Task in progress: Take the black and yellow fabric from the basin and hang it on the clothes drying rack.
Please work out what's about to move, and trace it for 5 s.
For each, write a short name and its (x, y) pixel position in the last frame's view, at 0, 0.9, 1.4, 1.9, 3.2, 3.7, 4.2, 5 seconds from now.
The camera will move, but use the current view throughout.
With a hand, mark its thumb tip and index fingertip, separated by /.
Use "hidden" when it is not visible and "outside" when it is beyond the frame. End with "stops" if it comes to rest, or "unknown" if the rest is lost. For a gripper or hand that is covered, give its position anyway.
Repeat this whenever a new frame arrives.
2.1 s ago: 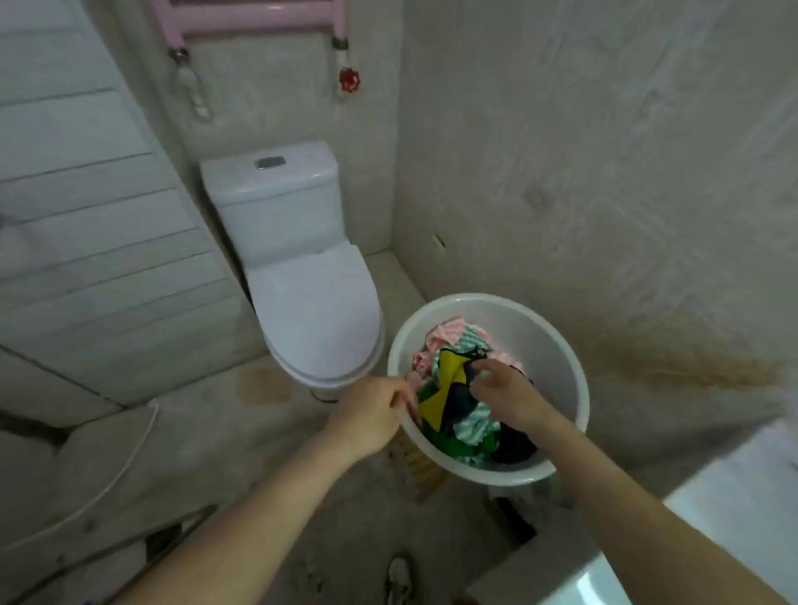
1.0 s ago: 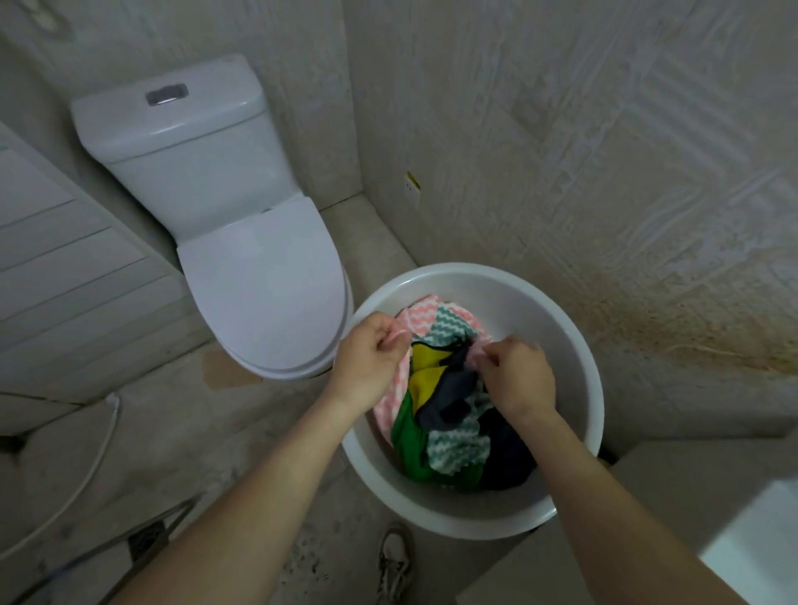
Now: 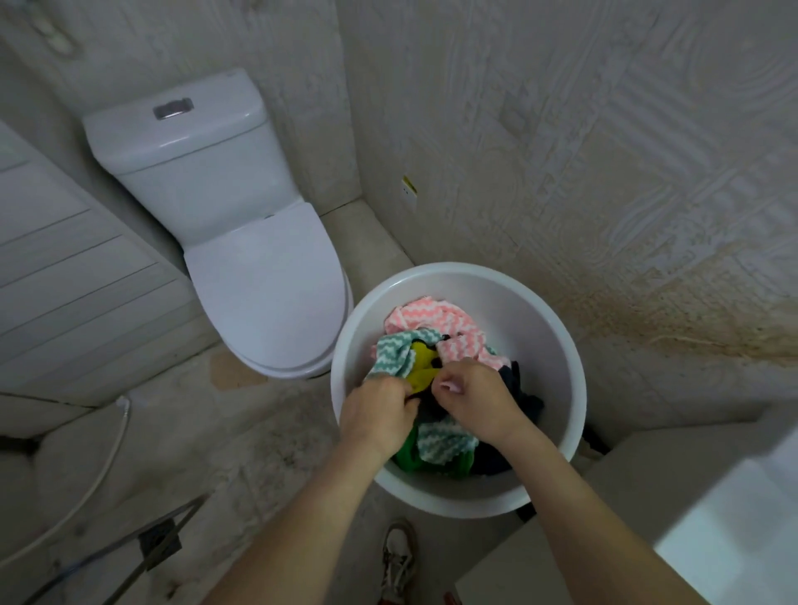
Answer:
black and yellow cloth: (424, 378) (356, 277) outside hidden outside outside outside outside
pink and white striped cloth: (342, 436) (193, 523) hidden hidden outside outside outside outside
pink and white striped cloth: (466, 353) (465, 354) outside hidden outside hidden hidden outside
left hand: (421, 394)/(414, 402) (281, 290)/(271, 326) unknown
right hand: (441, 389)/(439, 396) (419, 189)/(409, 239) outside unknown

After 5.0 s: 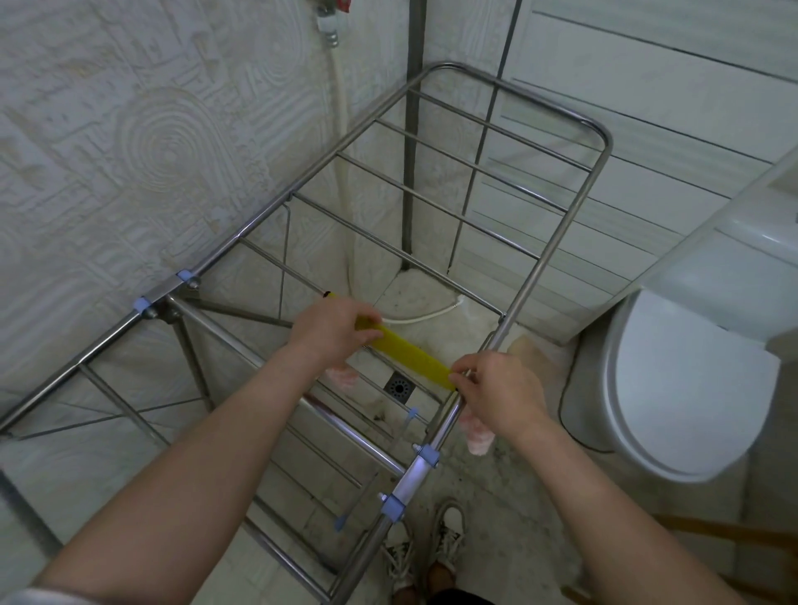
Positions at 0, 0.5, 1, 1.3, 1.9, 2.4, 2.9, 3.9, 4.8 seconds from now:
pink and white striped cloth: (340, 374) (304, 355) (301, 448) (327, 445) (319, 427) (344, 439) (357, 453) (318, 481) (318, 481)
pink and white striped cloth: (476, 432) (486, 435) (419, 456) (463, 462) (451, 498) (443, 521) (433, 499) (481, 457) (431, 296)
left hand: (383, 329)/(380, 320) (319, 318)/(349, 271) (320, 346)/(352, 297) (281, 365)/(337, 346) (247, 375)/(270, 371) (283, 404)/(301, 390) (336, 424)/(350, 389) (476, 446)/(470, 438) (377, 214)/(392, 210)
right hand: (452, 368)/(448, 371) (435, 342)/(424, 342) (343, 386)/(358, 384) (407, 410)/(445, 408) (367, 454)/(408, 481) (400, 440)/(410, 457) (395, 450)/(411, 476) (523, 405)/(482, 344) (497, 278)/(506, 279)

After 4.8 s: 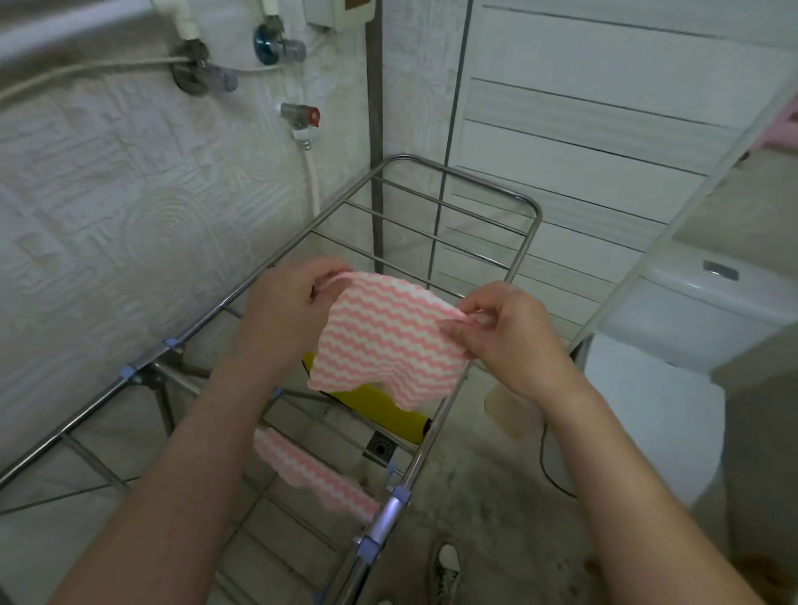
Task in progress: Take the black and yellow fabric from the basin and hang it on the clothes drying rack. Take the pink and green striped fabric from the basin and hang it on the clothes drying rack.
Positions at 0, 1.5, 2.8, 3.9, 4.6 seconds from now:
pink and white striped cloth: (389, 339) (408, 335) (416, 334) hidden hidden
left hand: (343, 278)/(354, 275) (370, 308)/(357, 306) (432, 337)/(437, 334) outside outside
right hand: (439, 322)/(445, 322) (441, 340)/(441, 346) (485, 355)/(477, 337) outside outside

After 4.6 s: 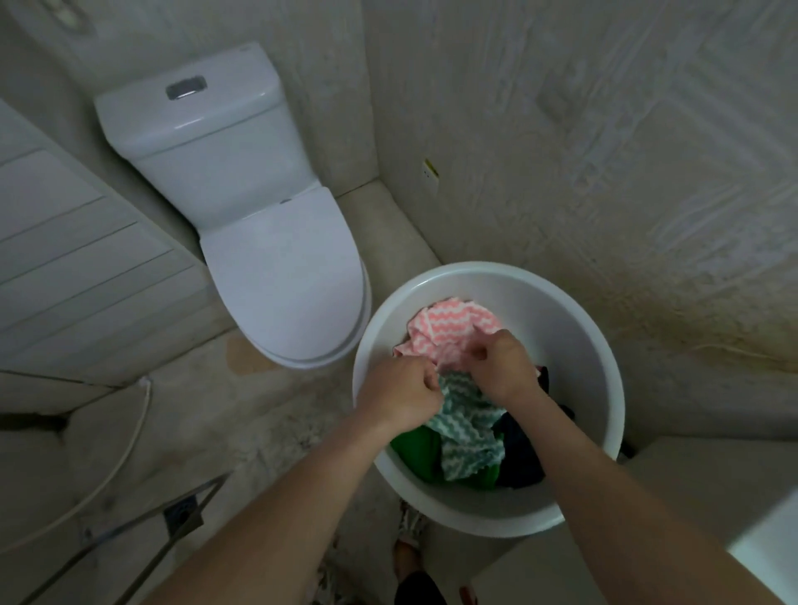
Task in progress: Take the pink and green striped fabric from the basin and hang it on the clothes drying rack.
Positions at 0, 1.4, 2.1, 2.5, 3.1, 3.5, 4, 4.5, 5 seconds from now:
green and white striped cloth: (451, 393) (412, 371) outside outside outside outside outside outside outside
pink and white striped cloth: (449, 332) (470, 345) (183, 437) outside outside outside outside outside outside
left hand: (434, 385)/(437, 389) (386, 304)/(405, 294) outside outside outside outside outside outside outside
right hand: (465, 353)/(470, 371) (496, 286)/(492, 297) (115, 341)/(66, 325) outside unknown

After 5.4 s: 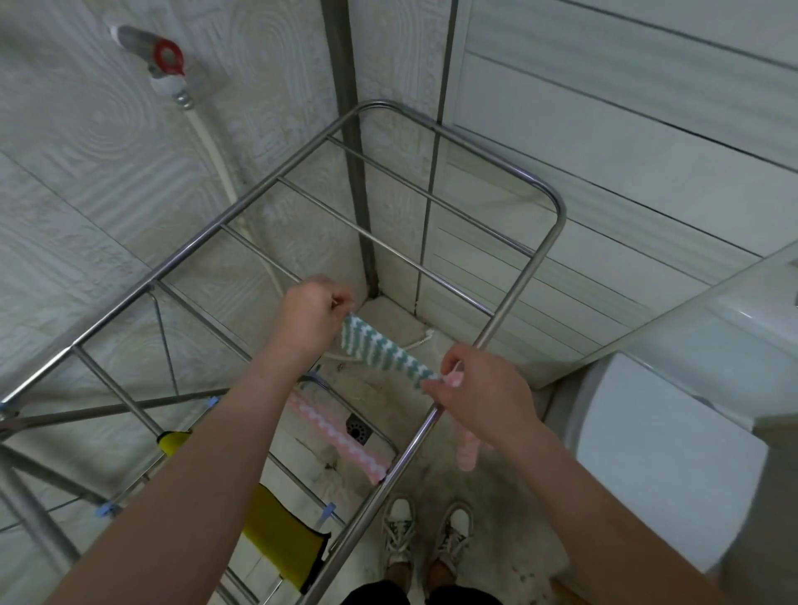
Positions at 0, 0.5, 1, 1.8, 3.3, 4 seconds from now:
green and white striped cloth: (384, 349) (397, 360) (397, 361) (414, 338) stops
pink and white striped cloth: (466, 439) (467, 439) (474, 429) (517, 377) (591, 379) (495, 247)
pink and white striped cloth: hidden hidden hidden (601, 437) (682, 447) (623, 347)
left hand: (349, 303)/(351, 296) (359, 329)/(361, 313) (360, 334)/(368, 308) (520, 340)/(513, 344) (703, 330)/(655, 344) (409, 213)/(449, 205)
right hand: (424, 376)/(440, 373) (445, 368)/(436, 372) (463, 361)/(457, 367) (594, 339)/(601, 335) (621, 343)/(629, 345) (560, 254)/(579, 286)

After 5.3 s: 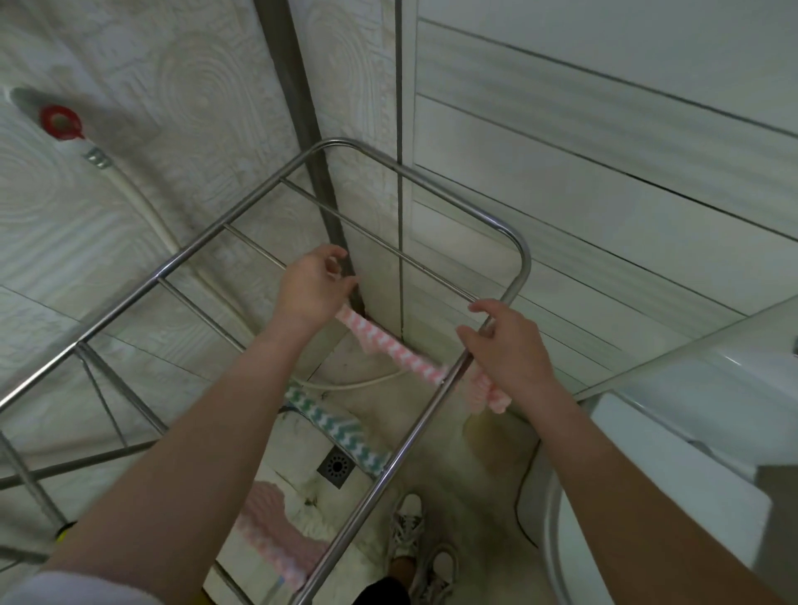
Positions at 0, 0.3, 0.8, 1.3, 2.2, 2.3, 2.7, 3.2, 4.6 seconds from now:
pink and white striped cloth: (390, 344) (387, 344) (390, 346) (351, 329) stops
pink and white striped cloth: (485, 392) (456, 440) (473, 443) (474, 424) (467, 474) (475, 463) (451, 449) (468, 333) (442, 299)
pink and white striped cloth: hidden hidden hidden hidden hidden hidden (575, 562) (649, 497) (521, 344)
left hand: (353, 277)/(346, 259) (347, 312)/(346, 300) (347, 309)/(343, 296) (445, 341)/(453, 352) (512, 427)/(519, 443) (509, 435)/(519, 438) (417, 422)/(455, 427) (377, 238)/(397, 243) (410, 242)/(411, 213)
right hand: (460, 323)/(466, 309) (429, 369)/(430, 367) (433, 369)/(437, 372) (493, 362)/(487, 349) (521, 455)/(569, 488) (537, 451)/(591, 493) (594, 429)/(575, 424) (594, 315)/(585, 370) (500, 273)/(505, 265)

